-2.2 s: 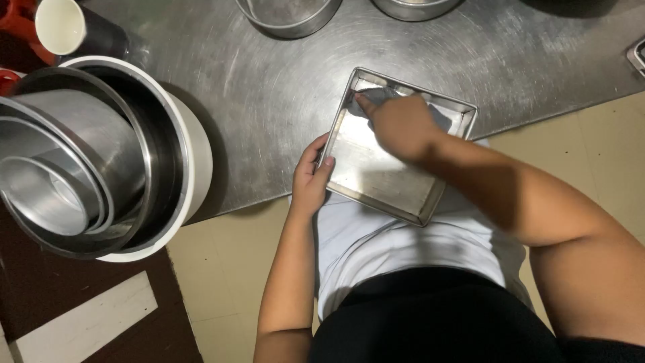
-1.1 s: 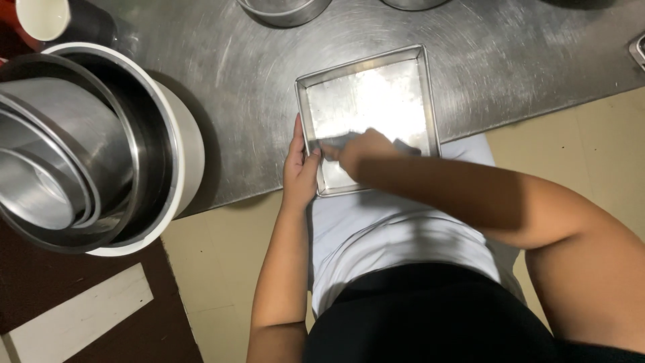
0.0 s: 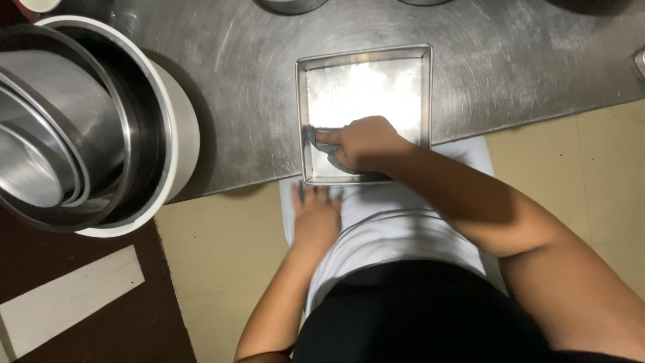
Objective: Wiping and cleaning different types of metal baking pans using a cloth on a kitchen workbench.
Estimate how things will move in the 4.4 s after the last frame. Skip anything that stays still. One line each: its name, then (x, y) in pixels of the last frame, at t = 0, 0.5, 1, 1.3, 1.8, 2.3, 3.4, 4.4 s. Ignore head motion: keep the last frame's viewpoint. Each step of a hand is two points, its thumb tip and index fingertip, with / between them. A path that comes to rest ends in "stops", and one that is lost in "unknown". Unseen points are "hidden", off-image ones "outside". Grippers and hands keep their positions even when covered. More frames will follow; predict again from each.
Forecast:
square metal baking pan: (365, 115) (365, 117) (381, 130) (380, 131) (382, 134) (390, 123) (372, 156) (364, 147)
dark gray cloth: (338, 148) (340, 149) (353, 132) (354, 151) (352, 154) (350, 138) (342, 154) (330, 125)
left hand: (341, 212)/(345, 195) (311, 146)/(293, 117) (316, 135)/(313, 110) (315, 133)/(311, 109) (317, 133)/(315, 110) (313, 140)/(315, 114) (303, 135)/(295, 106) (308, 144)/(285, 102)
right hand: (345, 151)/(319, 139) (341, 158)/(316, 144) (351, 152)/(323, 142) (347, 170)/(321, 168) (344, 172)/(315, 167) (335, 157)/(348, 133) (347, 172)/(318, 160) (330, 148)/(307, 117)

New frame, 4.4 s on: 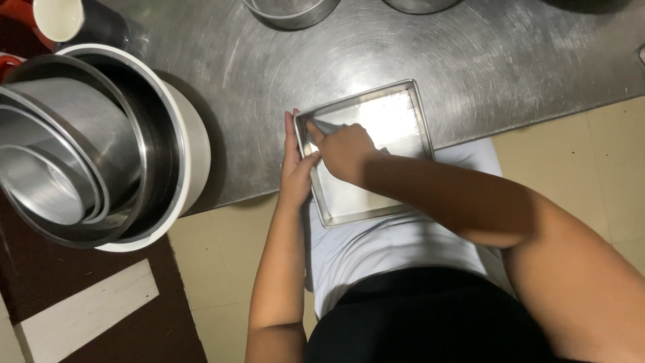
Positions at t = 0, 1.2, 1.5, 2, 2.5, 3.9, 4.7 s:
square metal baking pan: (367, 152) (381, 126) (382, 129) (382, 141) (382, 152) stops
dark gray cloth: (333, 132) (373, 111) (345, 151) (339, 156) (340, 151) (342, 163) (339, 151)
left hand: (312, 151)/(288, 112) (311, 153)/(307, 127) (305, 148)/(308, 127) (309, 150)/(313, 133) stops
right hand: (333, 154)/(310, 125) (367, 96)/(361, 58) (345, 163)/(317, 133) (346, 171)/(323, 170) (331, 171)/(316, 161) (340, 178)/(314, 156) (332, 172)/(317, 158)

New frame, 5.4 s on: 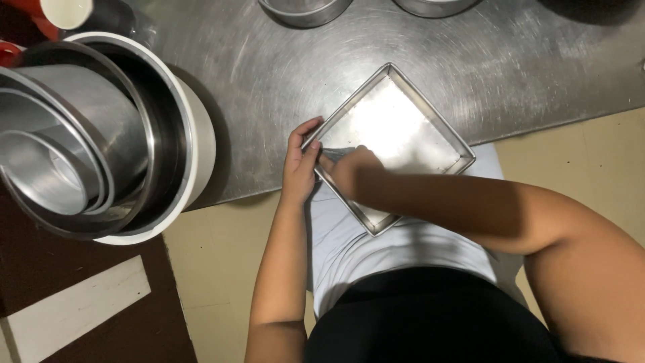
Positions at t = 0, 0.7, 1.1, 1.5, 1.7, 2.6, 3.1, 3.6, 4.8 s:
square metal baking pan: (386, 149) (374, 148) (378, 153) (377, 153) (377, 153) (396, 120) (395, 121) (393, 120) (379, 144)
dark gray cloth: (341, 156) (345, 168) (370, 148) (343, 174) (343, 174) (350, 146) (351, 149) (346, 155) (356, 171)
left hand: (316, 142)/(316, 123) (319, 151)/(311, 117) (322, 149)/(315, 118) (321, 149)/(315, 119) (322, 149)/(315, 119) (325, 146)/(307, 113) stops
right hand: (348, 171)/(332, 149) (351, 175)/(327, 162) (368, 149)/(330, 125) (342, 185)/(322, 183) (347, 188)/(319, 188) (354, 154)/(324, 132) (350, 151)/(323, 126) (349, 156)/(322, 135) (371, 186)/(331, 169)

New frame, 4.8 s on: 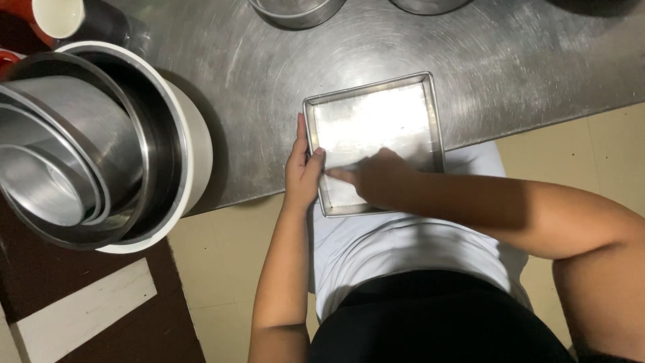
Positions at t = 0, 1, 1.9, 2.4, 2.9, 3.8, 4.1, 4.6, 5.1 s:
square metal baking pan: (375, 143) (377, 141) (378, 135) (391, 129) (393, 125) (392, 128) (393, 130) (392, 129) (376, 130)
dark gray cloth: (353, 170) (355, 171) (337, 169) (344, 140) (348, 144) (389, 100) (359, 144) (360, 154) (351, 162)
right hand: (368, 186)/(328, 170) (358, 171)/(319, 163) (343, 176)/(315, 173) (346, 159)/(323, 128) (354, 164)/(333, 157) (393, 127)/(369, 85) (346, 160)/(361, 133) (365, 162)/(338, 131) (344, 153)/(318, 122)

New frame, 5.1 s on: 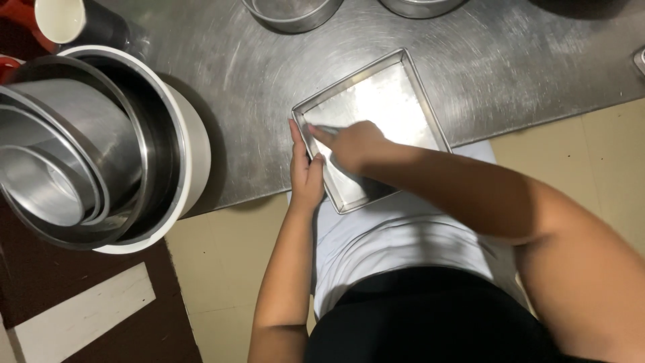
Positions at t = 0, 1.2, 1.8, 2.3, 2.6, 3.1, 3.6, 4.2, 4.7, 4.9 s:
square metal baking pan: (372, 131) (376, 142) (383, 120) (386, 120) (382, 119) (382, 120) (384, 118) (377, 134) (365, 151) (365, 154)
dark gray cloth: (348, 163) (346, 185) (338, 154) (369, 150) (360, 156) (349, 160) (358, 145) (335, 164) (349, 178) (341, 178)
left hand: (318, 157)/(291, 121) (319, 164)/(305, 123) (307, 151)/(298, 122) (308, 151)/(300, 124) (307, 151)/(298, 124) (306, 152)/(298, 126) (307, 150)/(300, 126) (308, 149)/(284, 121) (307, 156)/(280, 120) (310, 160)/(282, 119)
right hand: (340, 154)/(314, 124) (358, 183)/(323, 191) (349, 155)/(310, 141) (365, 133)/(333, 102) (352, 150)/(320, 123) (347, 154)/(315, 143) (356, 134)/(339, 100) (329, 166)/(310, 138) (346, 186)/(321, 165) (338, 166)/(310, 144)

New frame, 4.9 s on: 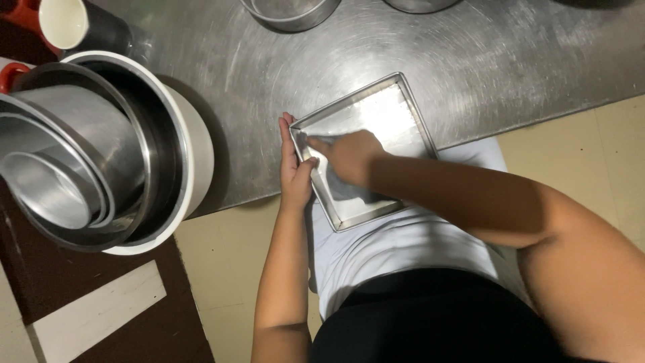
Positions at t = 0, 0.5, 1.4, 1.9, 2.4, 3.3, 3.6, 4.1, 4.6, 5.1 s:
square metal baking pan: (367, 151) (365, 149) (362, 154) (367, 148) (374, 148) (376, 141) (376, 144) (382, 140) (382, 143) (403, 153)
dark gray cloth: (343, 175) (348, 179) (355, 182) (347, 169) (363, 168) (347, 169) (356, 157) (345, 160) (338, 163) (351, 158)
left hand: (311, 158)/(282, 117) (307, 159)/(282, 117) (308, 156)/(283, 116) (309, 165)/(301, 122) (310, 163)/(307, 125) (311, 162)/(307, 126) (310, 163)/(306, 126) (310, 151)/(308, 129) (299, 144)/(307, 131) (327, 153)/(332, 134)
right hand: (340, 163)/(311, 142) (350, 167)/(317, 154) (342, 165)/(316, 155) (345, 151)/(321, 129) (357, 150)/(328, 120) (352, 155)/(328, 130) (351, 140)/(332, 108) (342, 169)/(322, 145) (336, 177)/(314, 171) (351, 178)/(333, 164)

